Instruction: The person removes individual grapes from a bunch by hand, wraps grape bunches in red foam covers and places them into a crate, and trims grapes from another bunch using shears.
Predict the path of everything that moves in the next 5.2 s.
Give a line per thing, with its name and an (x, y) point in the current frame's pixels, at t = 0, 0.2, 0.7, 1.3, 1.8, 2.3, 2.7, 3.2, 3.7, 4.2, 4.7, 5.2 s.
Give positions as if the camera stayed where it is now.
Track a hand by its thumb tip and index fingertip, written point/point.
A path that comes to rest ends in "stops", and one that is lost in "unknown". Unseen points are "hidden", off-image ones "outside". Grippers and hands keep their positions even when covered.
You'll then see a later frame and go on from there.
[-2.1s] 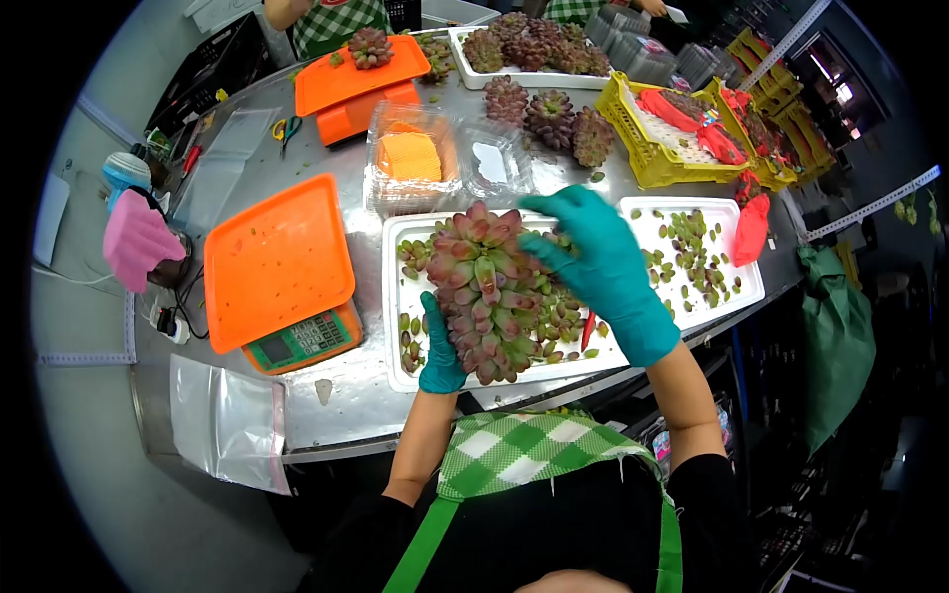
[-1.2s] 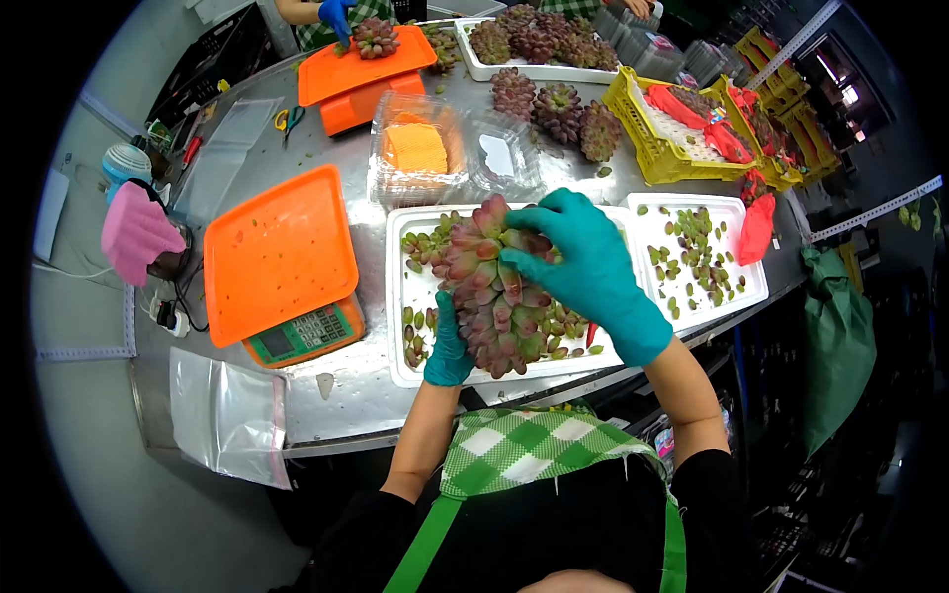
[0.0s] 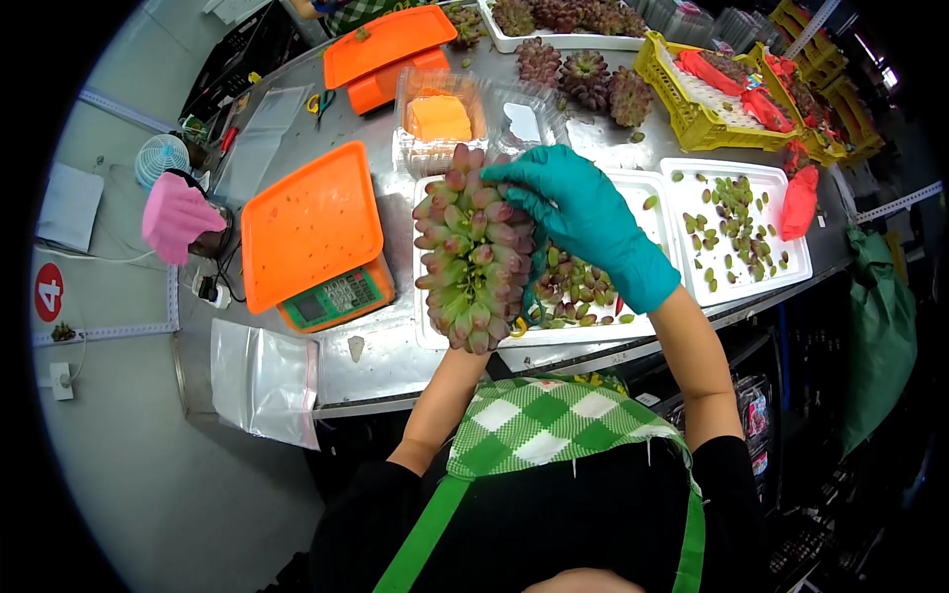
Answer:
red-green grape bunch: (473, 249) (481, 238) (498, 197) (503, 202) (537, 242) (529, 229) (574, 219) (570, 224) (501, 217) (490, 224) (470, 196) (476, 212)
right hand: (508, 196)/(497, 177) (524, 168)/(513, 153) (536, 234)/(536, 200) (555, 212)/(583, 149) (587, 171)/(578, 164) (582, 210)/(598, 162) (625, 206)/(578, 188) (618, 211)/(571, 194) (547, 237)/(573, 209) (546, 205)/(544, 212) (486, 242)/(501, 212) (512, 212)/(524, 213)

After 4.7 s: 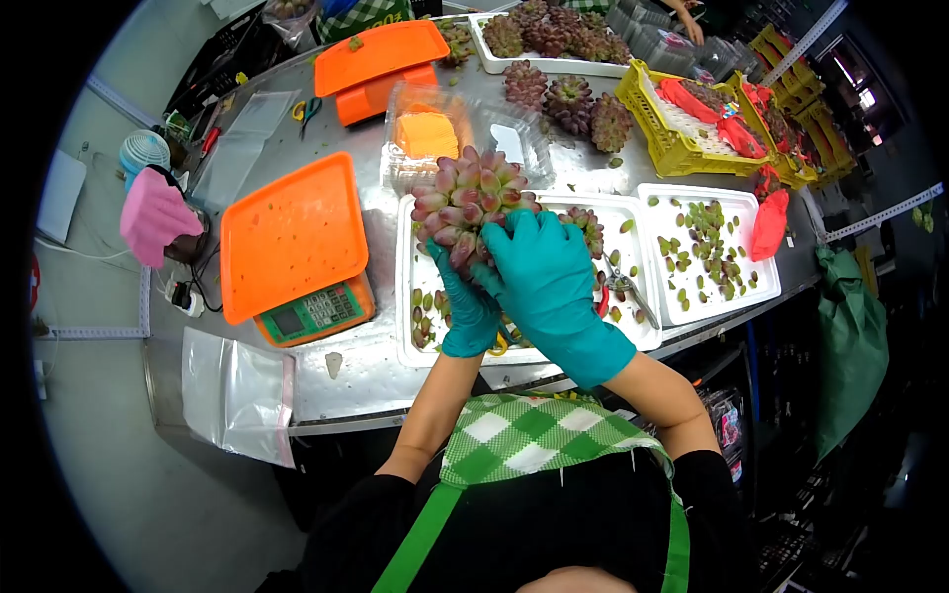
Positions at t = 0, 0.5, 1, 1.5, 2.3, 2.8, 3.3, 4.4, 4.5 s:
red-green grape bunch: (470, 215) (470, 232) (471, 243) (474, 248) (463, 223) (479, 208) (473, 196) (467, 200) (467, 201)
left hand: (424, 238)/(459, 195) (424, 251)/(451, 222) (426, 259)/(457, 228) (430, 256)/(460, 231) (424, 229)/(453, 205) (444, 192)/(473, 161) (439, 186)/(461, 150) (423, 216)/(459, 186) (422, 219)/(459, 188)
right hand: (484, 261)/(500, 233) (516, 233)/(526, 234) (509, 244)/(483, 207) (493, 236)/(497, 218) (504, 274)/(490, 251) (555, 154)/(549, 152) (509, 245)/(513, 208) (505, 282)/(508, 239) (506, 282)/(499, 245)

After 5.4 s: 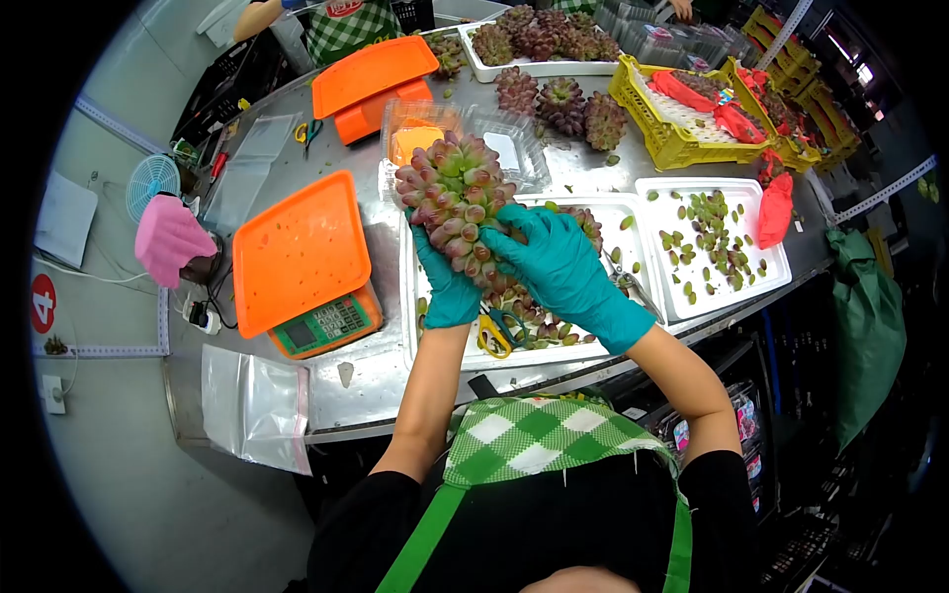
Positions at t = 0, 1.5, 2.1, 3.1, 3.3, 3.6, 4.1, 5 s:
red-green grape bunch: (458, 208) (567, 251) (556, 247) (504, 266) (544, 284) (617, 257) (740, 196) (743, 234)
red foam grape cover: (774, 211) (774, 211) (774, 211) (774, 211) (774, 211) (774, 211) (774, 211) (787, 195)
left hand: (412, 218)/(448, 186) (534, 211)/(533, 189) (517, 222)/(501, 197) (479, 258)/(501, 240) (507, 269)/(529, 260) (614, 222)/(620, 227) (739, 158)/(729, 159) (735, 189)/(730, 196)
right hand: (516, 259)/(501, 235) (610, 229)/(572, 210) (612, 224)/(570, 219) (592, 285)/(573, 278) (614, 285)/(607, 264) (653, 269)/(676, 240) (771, 206)/(749, 193) (807, 209)/(800, 202)

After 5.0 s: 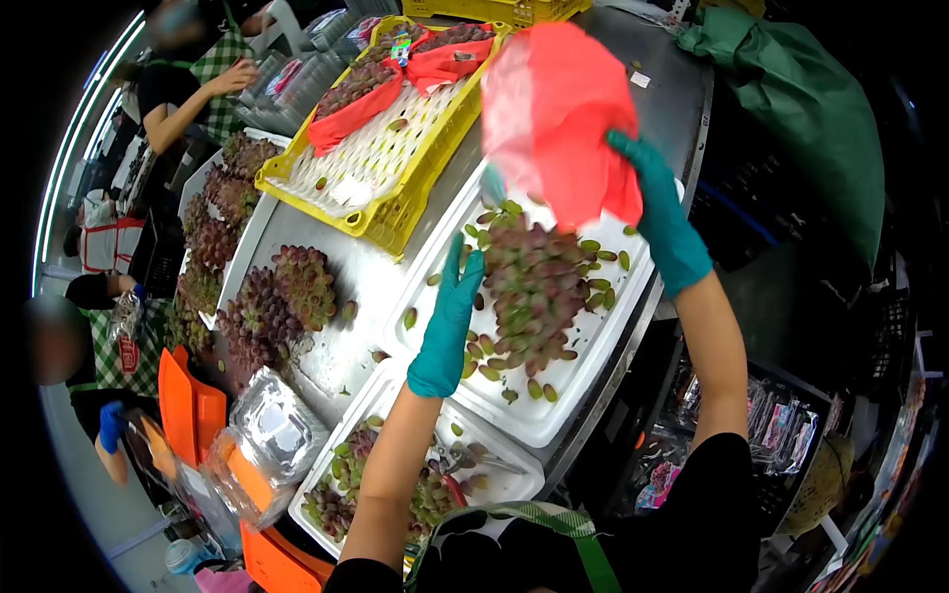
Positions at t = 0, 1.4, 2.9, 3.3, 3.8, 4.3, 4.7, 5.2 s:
red-green grape bunch: (534, 289) (549, 293) (541, 345) (511, 376) (500, 369) (534, 358) (480, 357) (457, 314)
red foam grape cover: (560, 126) (457, 351) (478, 391) (469, 376) (464, 376) (478, 358) (433, 355) (435, 307)
left hand: (454, 257)/(475, 240) (409, 355)/(412, 346) (461, 347)/(454, 343) (451, 360)/(443, 346) (438, 372)/(450, 366) (483, 381)/(490, 355) (438, 397)/(456, 343) (438, 343)/(471, 286)
right hand: (609, 135)/(590, 124) (556, 306)/(605, 272) (587, 347)/(547, 330) (531, 385)/(547, 340) (515, 374)/(541, 328) (547, 367)/(542, 318) (515, 405)/(521, 306) (573, 318)/(570, 247)

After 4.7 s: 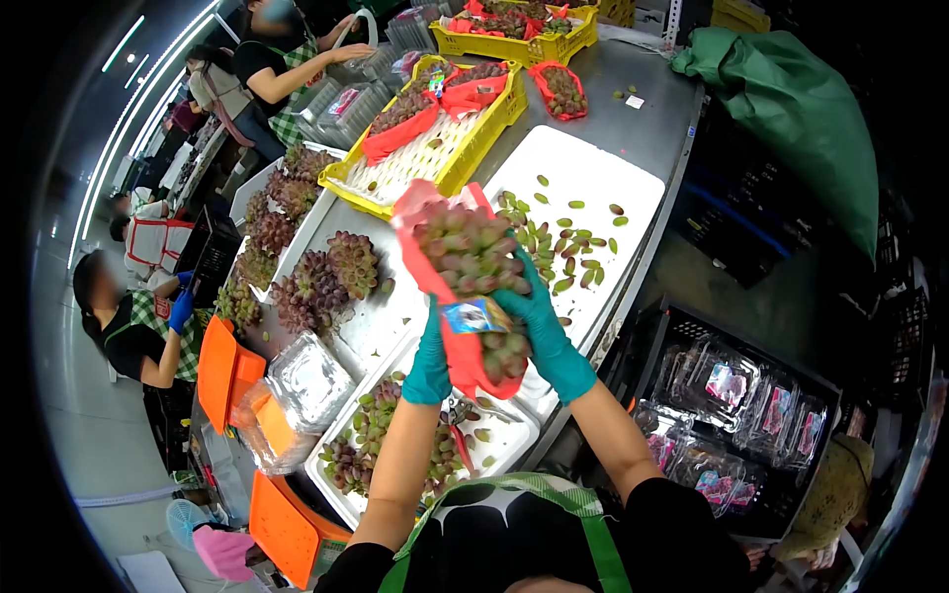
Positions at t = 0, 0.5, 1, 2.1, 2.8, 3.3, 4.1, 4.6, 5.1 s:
red-green grape bunch: (477, 279) (466, 257) (576, 132) (614, 95) stops
red foam grape cover: (448, 289) (453, 262) (550, 128) (603, 114) stops
red-green grape bunch: (399, 111) (399, 111) (399, 111) (401, 114) (416, 110) (452, 233) (554, 294) (546, 302) (426, 360)
red foam grape cover: (400, 133) (400, 133) (400, 133) (406, 134) (405, 137) (438, 278) (379, 307) (564, 79) (564, 79)
left hand: (444, 298)/(464, 276) (449, 267)/(476, 235) (568, 112)/(567, 100) (397, 143)/(369, 130) (442, 154)/(445, 134) (421, 277)/(399, 248) (328, 269)/(337, 257) (504, 62)/(504, 66) (371, 367)/(419, 334)
right hand: (493, 294)/(505, 240) (532, 236)/(546, 211) (565, 125)/(568, 116) (460, 115)/(468, 83) (430, 115)/(411, 125) (464, 238)/(439, 232) (577, 288)/(533, 278) (571, 292)/(525, 285) (434, 367)/(437, 322)

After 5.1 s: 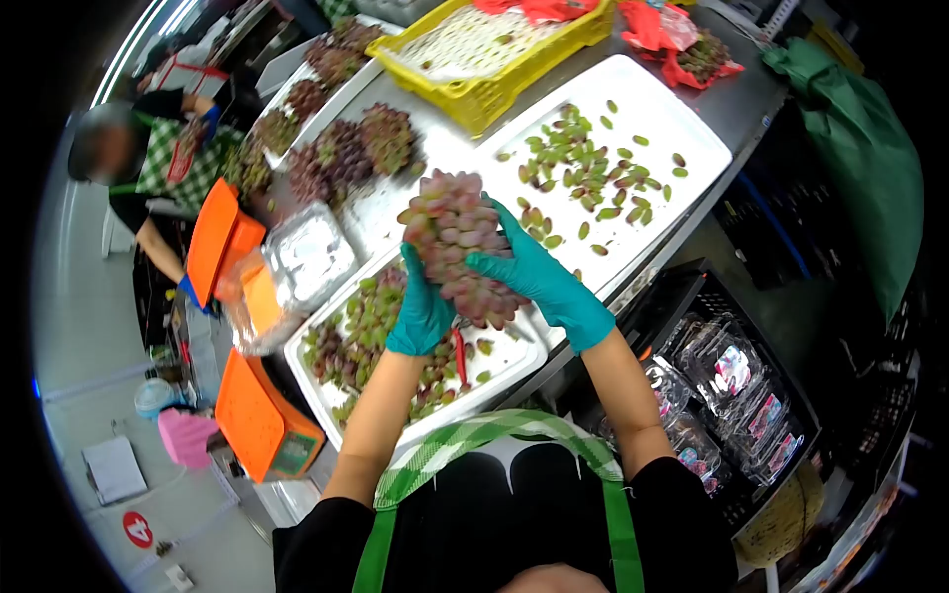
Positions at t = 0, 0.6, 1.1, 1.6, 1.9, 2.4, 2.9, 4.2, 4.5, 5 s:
red-green grape bunch: (461, 248) (315, 393) (327, 400) (343, 415) (349, 420) (344, 426) (358, 422) (322, 403) (333, 398) (323, 407)
red-handled shears: (460, 344) (463, 325) (482, 337) (338, 410) (327, 415) (333, 419) (358, 409) (371, 367) (358, 411) (360, 382)
left hand: (394, 242)/(454, 219) (274, 414)/(295, 365) (306, 418)/(318, 384) (343, 439)/(332, 385) (345, 447)/(338, 382) (340, 455)/(337, 390) (355, 451)/(347, 387) (292, 414)/(320, 378) (308, 410)/(329, 404) (285, 414)/(306, 378)
right hand: (471, 256)/(482, 209) (446, 370)/(464, 303) (483, 388)/(464, 323) (305, 456)/(303, 412) (289, 453)/(297, 417) (298, 449)/(299, 421) (322, 451)/(337, 416) (332, 419)/(338, 372) (355, 441)/(305, 411) (330, 421)/(305, 388)

